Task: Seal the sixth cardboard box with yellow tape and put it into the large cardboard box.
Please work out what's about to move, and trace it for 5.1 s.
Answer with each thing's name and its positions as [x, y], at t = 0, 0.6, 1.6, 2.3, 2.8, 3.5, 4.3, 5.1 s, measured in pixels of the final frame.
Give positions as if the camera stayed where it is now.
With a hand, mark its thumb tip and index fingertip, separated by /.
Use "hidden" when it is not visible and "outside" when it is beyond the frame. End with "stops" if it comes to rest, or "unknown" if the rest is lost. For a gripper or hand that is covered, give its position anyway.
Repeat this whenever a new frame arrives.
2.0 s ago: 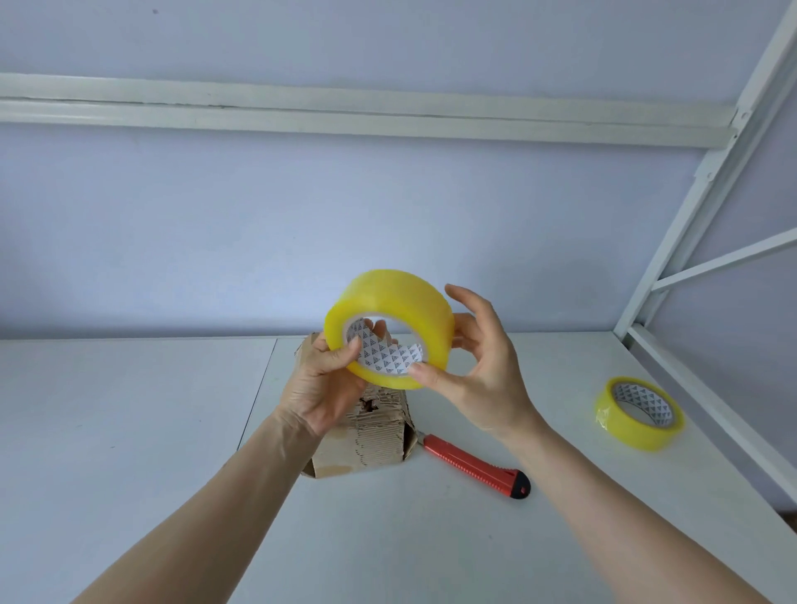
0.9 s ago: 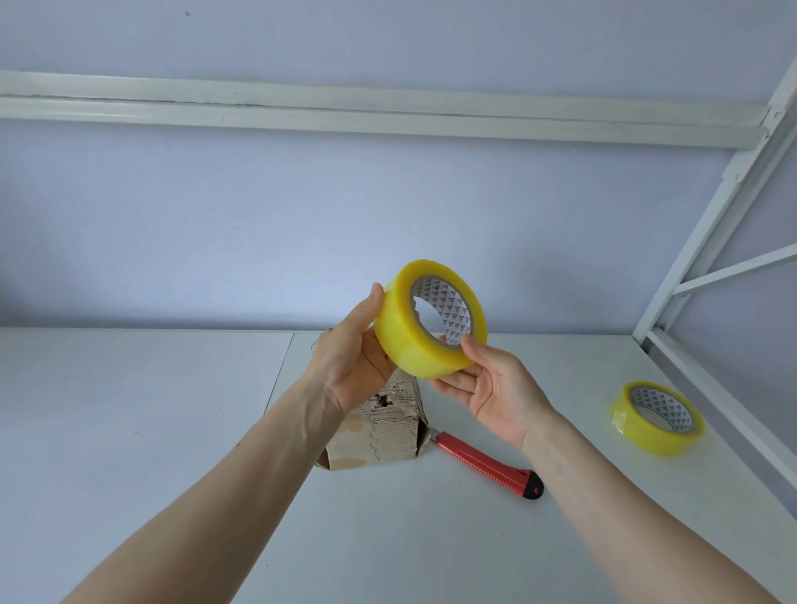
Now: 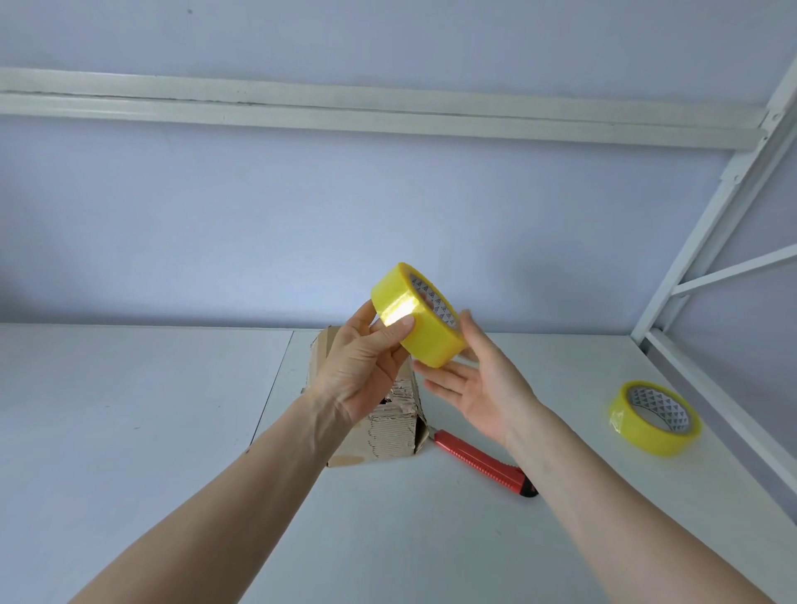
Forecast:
yellow tape roll: [418, 315] [420, 340] [433, 357] [428, 364] [434, 397] [422, 518] [393, 530] [404, 508]
left hand: [414, 326]/[414, 301] [419, 363]/[419, 322] [413, 321]/[388, 286] [426, 316]/[432, 307] [458, 354]/[442, 326] [427, 450]/[426, 449] [413, 445]/[406, 469] [412, 422]/[411, 456]
right hand: [455, 314]/[437, 331] [427, 320]/[429, 320] [442, 300]/[442, 307] [439, 296]/[440, 305] [442, 273]/[442, 289] [413, 283]/[421, 297] [389, 290]/[397, 288] [375, 287]/[394, 301]

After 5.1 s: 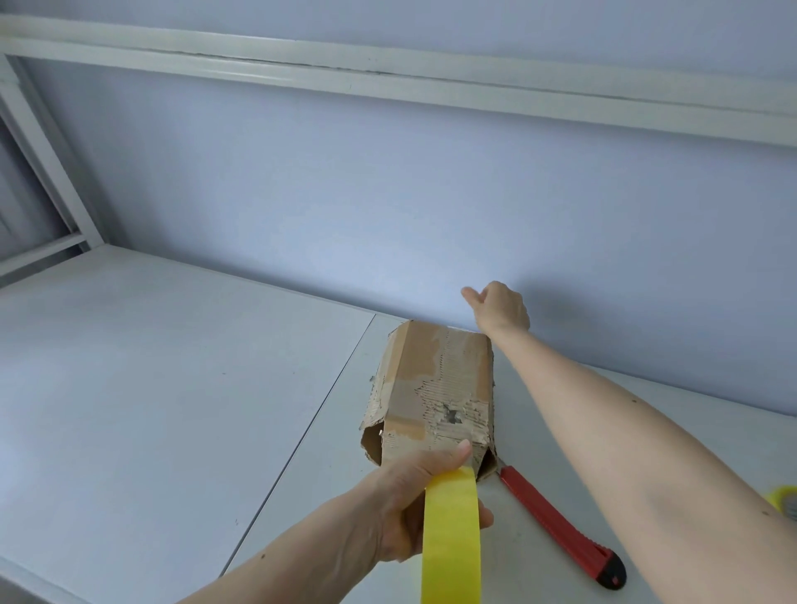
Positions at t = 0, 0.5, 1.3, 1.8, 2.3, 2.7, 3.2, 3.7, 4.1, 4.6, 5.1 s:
yellow tape roll: [451, 542] [454, 538] [442, 534] [436, 559] [435, 563] [436, 570] [434, 569] [415, 581] [414, 576] [420, 542] [418, 538]
red utility knife: [559, 526] [559, 526] [559, 526] [559, 526] [542, 446] [546, 512] [531, 500] stops
left hand: [481, 456]/[471, 491] [481, 446]/[473, 480] [477, 477]/[458, 466] [479, 486]/[462, 477] [478, 491]/[464, 488] [477, 497]/[464, 497] [481, 501]/[458, 488] [456, 512]/[446, 489] [455, 503]/[444, 487] [458, 481]/[444, 462] [452, 479]/[442, 459]
right hand: [468, 288]/[485, 308] [436, 310]/[455, 309] [425, 342]/[445, 316] [494, 403]/[511, 416] [536, 431]/[541, 449] [481, 481]/[507, 488] [467, 406]/[475, 375] [428, 438]/[438, 367] [440, 358]/[456, 329] [436, 319]/[454, 326] [427, 308]/[454, 350]

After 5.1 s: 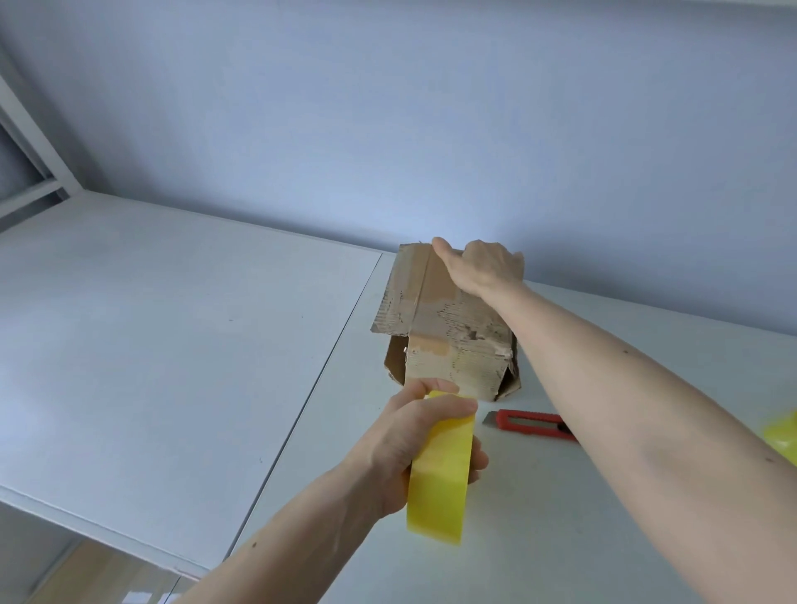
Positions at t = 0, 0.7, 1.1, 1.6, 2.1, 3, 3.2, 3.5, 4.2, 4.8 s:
yellow tape roll: [442, 468] [440, 470] [455, 457] [459, 452] [472, 451] [469, 450] [474, 450] [474, 455] [449, 501] [465, 512]
red utility knife: [545, 426] [545, 426] [545, 426] [545, 426] [545, 426] [545, 426] [545, 426] [545, 426] [545, 426] [587, 431]
left hand: [476, 412]/[463, 394] [479, 420]/[465, 393] [498, 404]/[479, 374] [504, 407]/[478, 367] [499, 370]/[502, 400] [498, 368]/[492, 396] [498, 370]/[499, 398] [493, 407]/[505, 418] [484, 424]/[471, 421] [513, 489]/[480, 423]
right hand: [439, 243]/[468, 286] [448, 286]/[470, 336] [449, 344]/[465, 358] [479, 238]/[504, 256] [477, 221]/[499, 231] [480, 217]/[494, 252] [448, 252]/[468, 261] [433, 296]/[450, 278] [475, 282]/[480, 269] [555, 419]/[565, 412]

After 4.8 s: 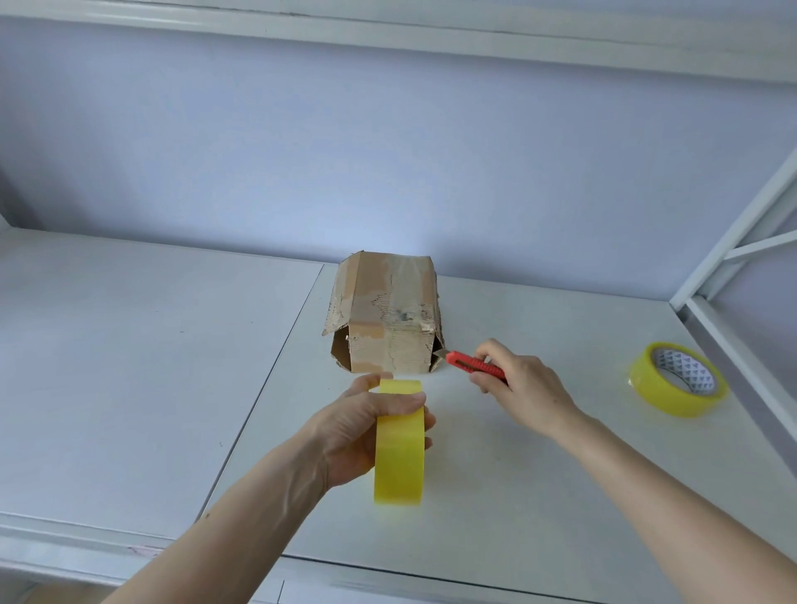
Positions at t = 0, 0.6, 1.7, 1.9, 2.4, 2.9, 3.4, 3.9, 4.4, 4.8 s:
yellow tape roll: [400, 442] [397, 440] [377, 404] [381, 388] [386, 391] [377, 361] [367, 357] [375, 356] [376, 379] [381, 379]
small cardboard box: [386, 313] [386, 313] [368, 306] [366, 303] [372, 304] [378, 283] [377, 271] [379, 268] [385, 282] [388, 280]
red utility knife: [489, 370] [452, 323] [488, 369] stops
left hand: [431, 410]/[409, 377] [428, 404]/[405, 378] [401, 361]/[396, 347] [408, 335]/[405, 340] [410, 342]/[412, 346] [396, 330]/[410, 331] [398, 328]/[377, 302] [406, 362]/[393, 313] [407, 366]/[379, 315] [412, 366]/[387, 314]
right hand: [472, 373]/[479, 367] [416, 347]/[425, 302] [405, 262]/[402, 284] [394, 249]/[414, 287] [389, 244]/[400, 284] [369, 242]/[396, 267] [368, 226]/[403, 248] [373, 295]/[391, 224] [385, 249]/[401, 205] [372, 263]/[399, 256]

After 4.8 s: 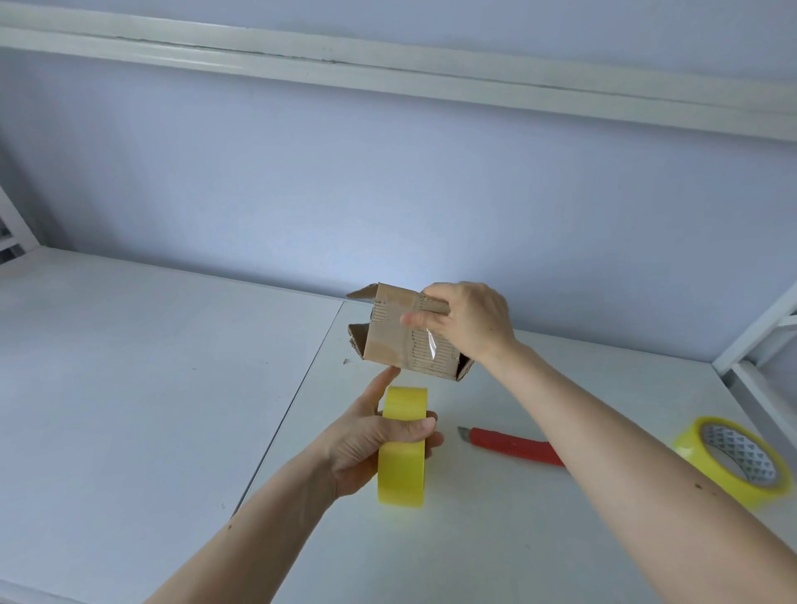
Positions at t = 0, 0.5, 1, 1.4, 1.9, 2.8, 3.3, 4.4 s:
yellow tape roll: [402, 447] [411, 421] [407, 424] [410, 432] [402, 441] [409, 466] [398, 456] [398, 447]
small cardboard box: [412, 330] [427, 335] [431, 344] [435, 338] [448, 303] [433, 317] [411, 331] [414, 322]
left hand: [439, 439]/[411, 370] [433, 397]/[419, 352] [432, 373]/[416, 344] [435, 379]/[426, 362] [440, 418]/[432, 386] [446, 433]/[441, 422] [427, 384]/[439, 405] [430, 413]/[409, 377]
right hand: [399, 315]/[427, 307] [433, 268]/[483, 285] [434, 265]/[445, 273] [421, 326]/[443, 268] [447, 255]/[462, 237] [447, 249]/[448, 267] [416, 377]/[418, 321] [439, 281]/[442, 307]

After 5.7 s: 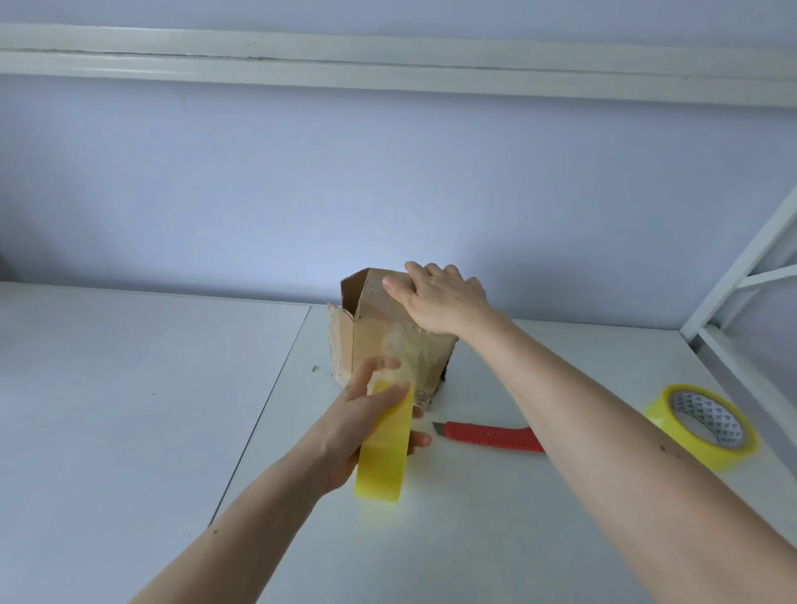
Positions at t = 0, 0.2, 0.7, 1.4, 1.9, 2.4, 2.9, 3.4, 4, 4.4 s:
yellow tape roll: [385, 441] [388, 429] [382, 425] [379, 421] [377, 420] [373, 426] [368, 449] [383, 448] [393, 451] [416, 433]
red utility knife: [496, 437] [496, 437] [488, 431] [433, 357] [457, 429] [459, 443] stops
left hand: [408, 387]/[406, 369] [407, 374]/[408, 352] [405, 380]/[405, 347] [408, 385]/[397, 364] [403, 378]/[396, 365] [401, 388]/[396, 378] [396, 411]/[393, 391] [421, 417]/[415, 396] [430, 427]/[423, 406] [449, 425]/[399, 333]
right hand: [391, 276]/[410, 279] [406, 259]/[416, 247] [471, 434]/[473, 425] [444, 362]/[462, 373] [432, 402]/[450, 385] [390, 322]/[406, 291] [383, 330]/[401, 290] [395, 367]/[403, 351] [407, 365]/[413, 386] [416, 369]/[456, 321]

